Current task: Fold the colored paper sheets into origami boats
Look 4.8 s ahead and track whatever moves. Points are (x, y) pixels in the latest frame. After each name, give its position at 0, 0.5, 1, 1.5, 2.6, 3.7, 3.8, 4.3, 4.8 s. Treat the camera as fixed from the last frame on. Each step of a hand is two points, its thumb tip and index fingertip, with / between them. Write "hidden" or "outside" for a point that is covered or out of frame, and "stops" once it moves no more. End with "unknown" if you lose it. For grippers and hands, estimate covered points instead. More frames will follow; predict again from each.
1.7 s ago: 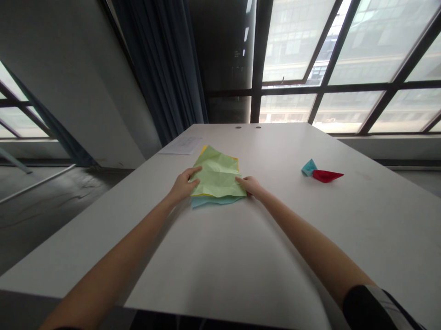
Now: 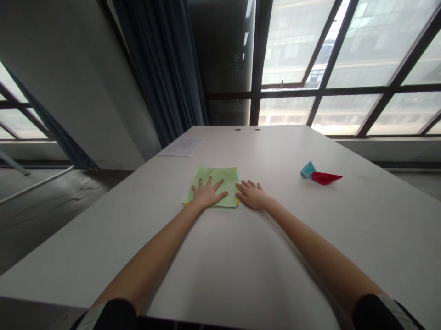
stack of green, yellow and blue paper sheets: (215, 186) (202, 187) stops
red origami paper: (325, 179) (321, 176) (308, 165) (256, 195) (253, 212) (257, 209) (257, 209) (247, 196) (241, 195)
left hand: (227, 193)/(222, 180) (216, 195)/(211, 179) (218, 192)/(214, 178) (255, 190)/(253, 190) (249, 203)/(255, 201) (252, 204)/(252, 209) (252, 204)/(252, 209) (236, 193)/(237, 196) (235, 189)/(234, 191)
right hand: (236, 194)/(237, 183) (315, 178)/(324, 174) (306, 170)/(306, 166) (267, 211)/(254, 209) (267, 203)/(268, 206) (264, 214)/(257, 198) (265, 212)/(257, 199) (273, 211)/(264, 209) (274, 204)/(274, 201)

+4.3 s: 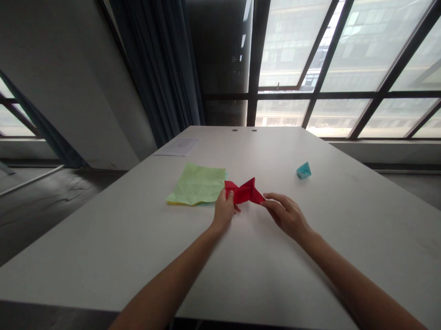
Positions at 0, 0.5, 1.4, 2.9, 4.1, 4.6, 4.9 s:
red origami paper: (244, 192) (238, 191) (253, 207) (255, 197) (261, 197) (263, 193) (258, 193)
left hand: (233, 190)/(235, 193) (233, 187)/(232, 189) (246, 193)/(245, 196) (248, 199)/(243, 190) (247, 198)/(247, 197) stops
right hand: (268, 207)/(260, 205) (269, 201)/(269, 197) (267, 208)/(258, 205) (271, 196)/(273, 192) (281, 192)/(285, 188) (265, 210)/(265, 197) (269, 208)/(266, 197)

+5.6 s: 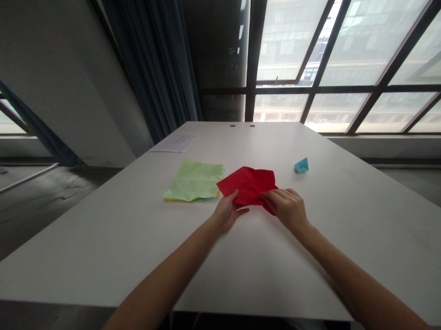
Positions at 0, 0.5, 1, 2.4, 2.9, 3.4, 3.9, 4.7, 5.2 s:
red origami paper: (249, 186) (235, 185) (252, 188) (256, 184) (250, 193) (261, 190) (254, 189) (195, 181) (202, 181)
left hand: (239, 190)/(243, 190) (222, 183)/(230, 179) (241, 188)/(241, 184) (246, 202)/(243, 192) (251, 208)/(250, 196) (251, 216)/(253, 201) (232, 200)/(238, 184) (179, 179)/(174, 166) (201, 180)/(203, 179)
right hand: (267, 197)/(264, 196) (263, 207)/(260, 206) (269, 193)/(279, 178) (272, 187)/(271, 183) (268, 193)/(264, 191) (272, 191)/(269, 192) (274, 183)/(272, 180) (217, 181)/(212, 171) (217, 185)/(220, 182)

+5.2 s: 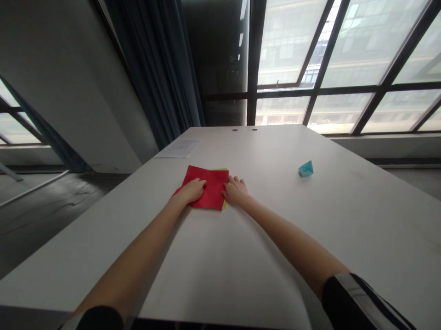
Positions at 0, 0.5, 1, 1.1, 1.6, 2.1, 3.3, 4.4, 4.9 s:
light blue origami paper: (306, 169) (306, 169) (308, 166) (305, 168) (262, 182) (254, 203) (240, 198) (252, 208) (250, 205)
left hand: (205, 187)/(207, 186) (221, 191)/(215, 178) (221, 190)/(216, 178) (222, 189)/(217, 178) (249, 183)/(245, 184) (255, 200)/(254, 200) (230, 194)/(229, 192) (245, 194)/(238, 190) (251, 203)/(234, 186)
right hand: (222, 192)/(224, 189) (249, 182)/(251, 171) (299, 179)/(301, 177) (295, 179)/(297, 175) (269, 198)/(265, 187) (260, 210)/(258, 202) (259, 216)/(258, 218) (262, 214)/(255, 201) (258, 213)/(257, 193)

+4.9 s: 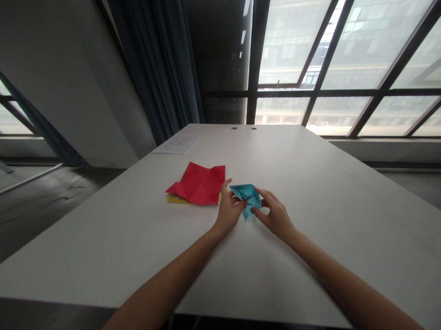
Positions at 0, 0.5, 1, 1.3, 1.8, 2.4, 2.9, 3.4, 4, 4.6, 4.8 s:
light blue origami paper: (248, 198) (251, 201) (251, 203) (249, 205) (249, 202) (253, 217) (257, 211) (250, 212) (243, 209) stops
left hand: (249, 198)/(232, 181) (243, 194)/(235, 182) (236, 189)/(232, 188) (244, 193)/(235, 190) (232, 186)/(233, 187) (245, 194)/(245, 198) (254, 205)/(251, 201) (243, 193)/(244, 195) (232, 188)/(232, 186) (226, 185)/(228, 185) (228, 186)/(230, 185)
right hand: (255, 209)/(255, 189) (263, 200)/(259, 189) (267, 198)/(261, 191) (264, 201)/(257, 192) (269, 197)/(264, 187) (267, 197)/(269, 190) (271, 192)/(269, 190) (268, 194)/(261, 192) (260, 205)/(259, 199) (274, 193)/(267, 194) (264, 198)/(263, 198)

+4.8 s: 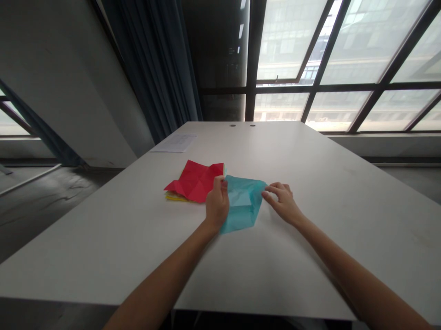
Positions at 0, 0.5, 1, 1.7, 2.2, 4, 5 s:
light blue origami paper: (242, 203) (239, 190) (242, 177) (191, 166) (199, 182) (200, 186) (199, 186)
left hand: (225, 182)/(227, 181) (205, 176)/(208, 179) (210, 172)/(211, 174) (176, 142)/(175, 140) (209, 183)/(207, 174) (196, 189)/(194, 172) (191, 182)/(193, 172)
right hand: (262, 193)/(261, 193) (267, 188)/(265, 191) (257, 190)/(262, 183) (213, 188)/(205, 185) (214, 193)/(213, 196) unknown

